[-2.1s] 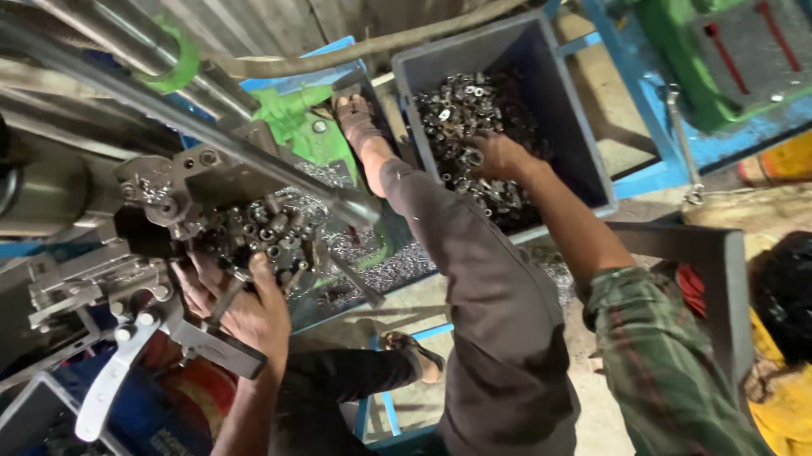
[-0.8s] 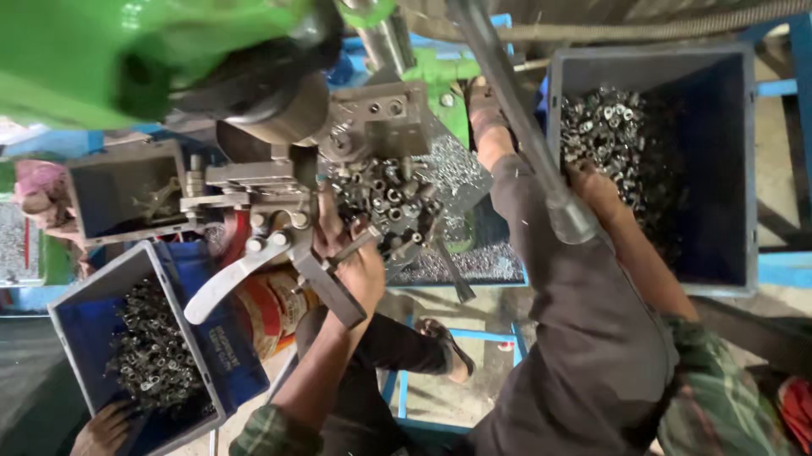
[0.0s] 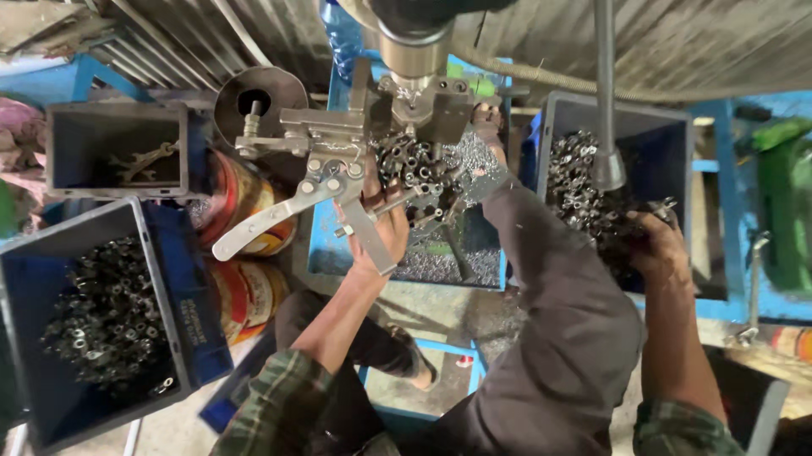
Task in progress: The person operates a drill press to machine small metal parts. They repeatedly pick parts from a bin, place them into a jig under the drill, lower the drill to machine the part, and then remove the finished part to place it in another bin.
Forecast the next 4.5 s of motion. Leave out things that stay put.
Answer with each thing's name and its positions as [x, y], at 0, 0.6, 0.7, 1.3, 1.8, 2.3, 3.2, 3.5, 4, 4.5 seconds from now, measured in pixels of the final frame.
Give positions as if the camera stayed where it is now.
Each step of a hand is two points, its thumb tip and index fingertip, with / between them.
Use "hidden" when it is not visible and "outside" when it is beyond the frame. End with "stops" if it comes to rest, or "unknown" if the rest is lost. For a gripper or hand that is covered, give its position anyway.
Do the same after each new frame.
first handful of small metal parts: [641, 228] [424, 158] [420, 158] [412, 169] [411, 176] [411, 176] [411, 176] [411, 176] hidden hidden
second handful of small metal parts: hidden hidden hidden hidden hidden [585, 254] [612, 254] [636, 195] [488, 158] [496, 170]
left hand: [394, 187]/[367, 157] [392, 182]/[370, 168] [392, 183]/[373, 170] [380, 194]/[353, 171] [399, 191]/[363, 161] [386, 197]/[359, 167] [388, 200]/[358, 177] [393, 217]/[358, 188] [399, 229]/[376, 199] [415, 283]/[401, 266]
right hand: [633, 210]/[634, 205] [415, 176]/[437, 132] [406, 188]/[414, 144] [392, 191]/[396, 151] [475, 187]/[471, 166] [554, 273]/[561, 270] [592, 250]/[603, 249] [616, 190]/[623, 181] [489, 149]/[490, 135] [513, 160]/[496, 143]

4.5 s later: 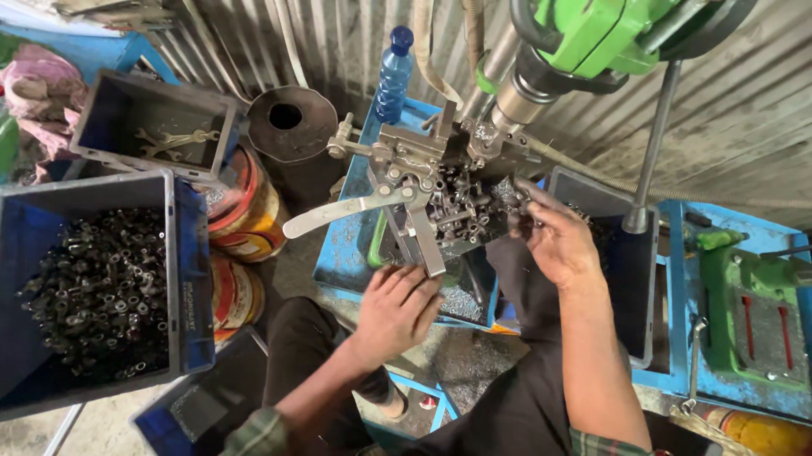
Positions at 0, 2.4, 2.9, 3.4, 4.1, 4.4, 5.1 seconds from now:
silver toggle clamp lever: [332, 212] [354, 96] [349, 126] [345, 158] stops
drill press feed handle with knobbed spokes: [657, 137] hidden hidden [669, 82] [693, 77] [689, 77] [684, 76]
left hand: [439, 295]/[432, 277] [414, 110]/[399, 113] [419, 102]/[403, 63] [398, 117]/[374, 123] [405, 117]/[381, 119] stops

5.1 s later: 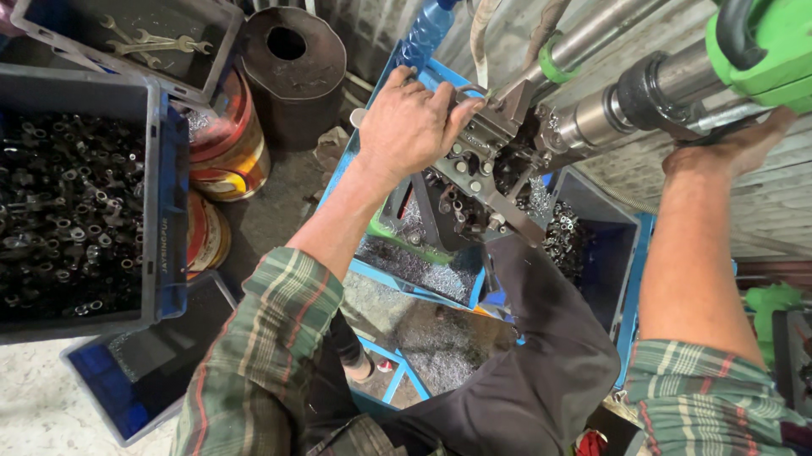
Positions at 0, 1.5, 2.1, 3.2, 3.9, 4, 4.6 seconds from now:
silver toggle clamp lever: [400, 137] [403, 189] [375, 197] [375, 197] [392, 186] [396, 185] [396, 195]
drill press feed handle with knobbed spokes: [736, 124] [744, 176] stops
small dark metal rocker part: hidden [554, 163] [533, 162] [118, 243] hidden hidden hidden
small dark metal rocker part: hidden hidden hidden [492, 233] [481, 237] [486, 233] [543, 168]
left hand: [475, 106]/[441, 104] [405, 161]/[381, 145] [426, 227]/[458, 231] [101, 230]/[115, 227] [383, 194]/[365, 194] [396, 187]/[380, 173] [412, 185]/[391, 148]
right hand: [798, 101]/[763, 72] [586, 161]/[573, 162] [530, 166]/[531, 157] [483, 243]/[488, 224] [485, 249]/[480, 232] [499, 242]/[504, 233] [538, 177]/[549, 170]

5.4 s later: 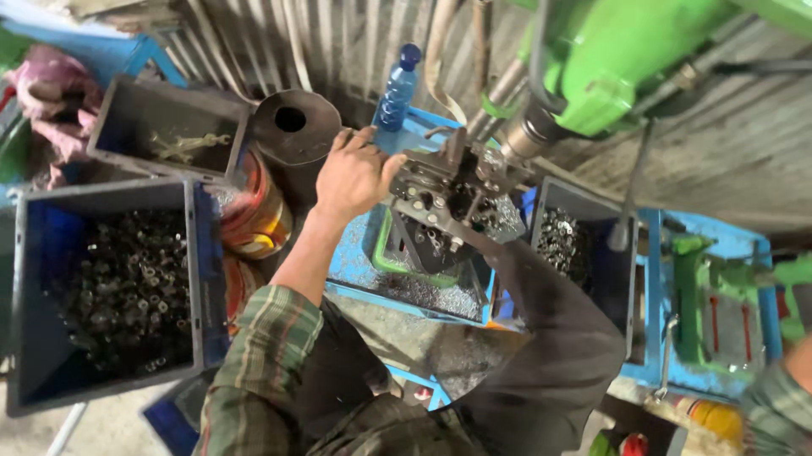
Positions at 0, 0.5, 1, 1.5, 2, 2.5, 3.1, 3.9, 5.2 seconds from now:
silver toggle clamp lever: [368, 193] [360, 190] [360, 192] [357, 192] [357, 193] [355, 193] [360, 193] [366, 222] [368, 243]
drill press feed handle with knobbed spokes: [636, 177] [617, 170] [601, 144] [595, 145] [590, 143] [595, 142] [608, 134] [619, 168] [638, 177]
left hand: [401, 161]/[380, 164] [394, 160]/[379, 162] [392, 160]/[376, 162] [387, 161]/[376, 161] [384, 161]/[375, 159] [385, 162]/[373, 161] [391, 162]/[375, 164] [369, 204]/[351, 170] [463, 274]/[474, 255]

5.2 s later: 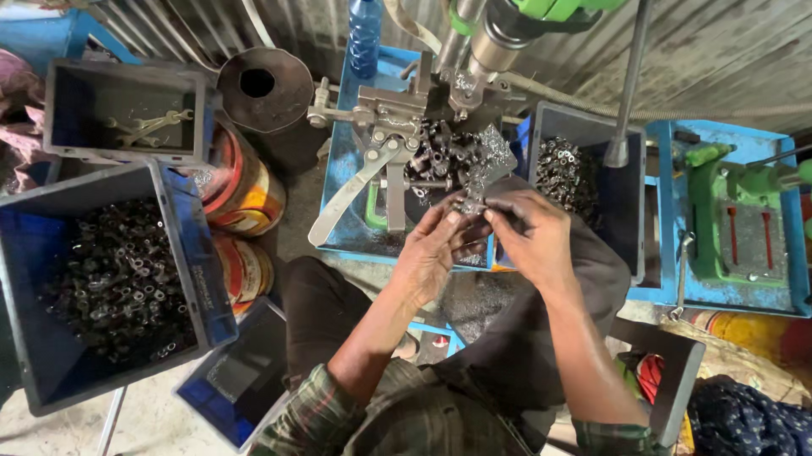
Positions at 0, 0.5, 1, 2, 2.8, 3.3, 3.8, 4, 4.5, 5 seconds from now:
silver toggle clamp lever: [346, 196] [346, 196] [346, 196] [347, 192] [344, 189] [345, 146] [345, 140] [348, 139] stops
drill press feed handle with knobbed spokes: [632, 76] [632, 76] [632, 76] [632, 76] [632, 76] [632, 76] [652, 41] [656, 33] [655, 15] [679, 1]
small dark metal rocker part: [469, 206] [290, 285] hidden hidden hidden hidden hidden hidden hidden hidden
small dark metal rocker part: hidden hidden [480, 174] [498, 184] [475, 113] hidden hidden hidden hidden hidden
left hand: [452, 217]/[463, 196] [279, 284]/[288, 281] [250, 239]/[246, 226] [391, 131]/[352, 100] [393, 133]/[354, 101] [386, 100]/[358, 95] [387, 87]/[361, 88] [387, 87]/[360, 89] [384, 85]/[363, 89] [392, 79]/[368, 86]
right hand: [491, 215]/[493, 198] [486, 219]/[493, 203] [478, 170]/[486, 171] [514, 161]/[490, 168] [457, 127]/[464, 115] [669, 71]/[695, 45] unknown

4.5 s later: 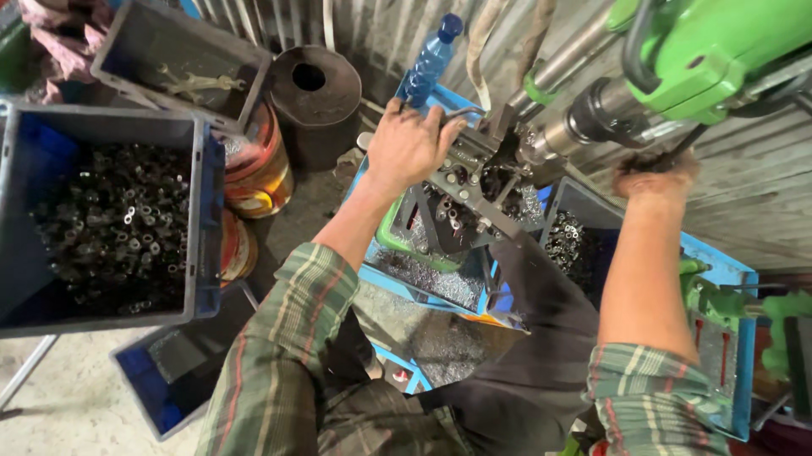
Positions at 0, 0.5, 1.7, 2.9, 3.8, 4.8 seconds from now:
silver toggle clamp lever: [409, 160] [411, 157] [409, 160] [389, 215] stops
drill press feed handle with knobbed spokes: [688, 142] [710, 137] [702, 141] [690, 183] stops
small dark metal rocker part: hidden hidden hidden [518, 175] [177, 253] hidden
small dark metal rocker part: hidden hidden hidden hidden [458, 227] [514, 179]
left hand: [459, 125]/[435, 122] [468, 122]/[440, 121] [468, 123]/[444, 120] [422, 247]/[440, 238] [164, 249]/[184, 250] [432, 182]/[406, 144]
right hand: [684, 135]/[673, 140] [703, 133]/[685, 125] [754, 57]/[723, 59] [531, 177]/[534, 167] [444, 238]/[449, 232] [510, 187]/[521, 178]

